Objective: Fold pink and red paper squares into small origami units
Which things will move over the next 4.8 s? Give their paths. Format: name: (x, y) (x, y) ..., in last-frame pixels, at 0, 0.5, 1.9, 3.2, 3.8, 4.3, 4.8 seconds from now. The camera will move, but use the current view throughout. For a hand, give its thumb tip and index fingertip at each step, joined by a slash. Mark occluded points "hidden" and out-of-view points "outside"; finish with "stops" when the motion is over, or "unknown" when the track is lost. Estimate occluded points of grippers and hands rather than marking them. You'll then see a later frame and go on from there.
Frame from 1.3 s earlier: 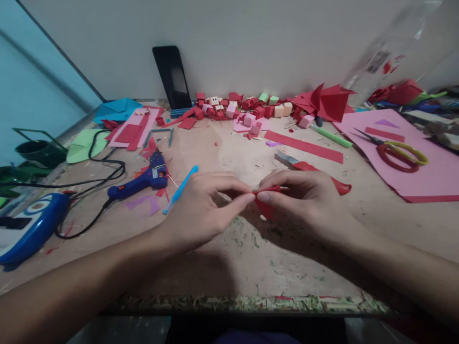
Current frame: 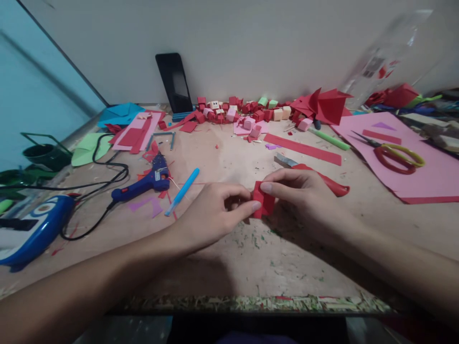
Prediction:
folded red origami paper: (263, 200) (265, 195) (264, 196) (257, 198) (257, 206) (256, 206) (249, 223)
left hand: (257, 204)/(256, 217) (261, 204)/(260, 220) (254, 190)/(249, 212) (247, 183)/(248, 196) (253, 190)/(254, 200) (253, 191)/(253, 204) (252, 195)/(255, 206)
right hand: (257, 186)/(262, 193) (262, 179)/(267, 185) (263, 175)/(274, 198) (253, 189)/(257, 202) (254, 190)/(261, 207) (255, 190)/(256, 203) (249, 205)/(245, 219)

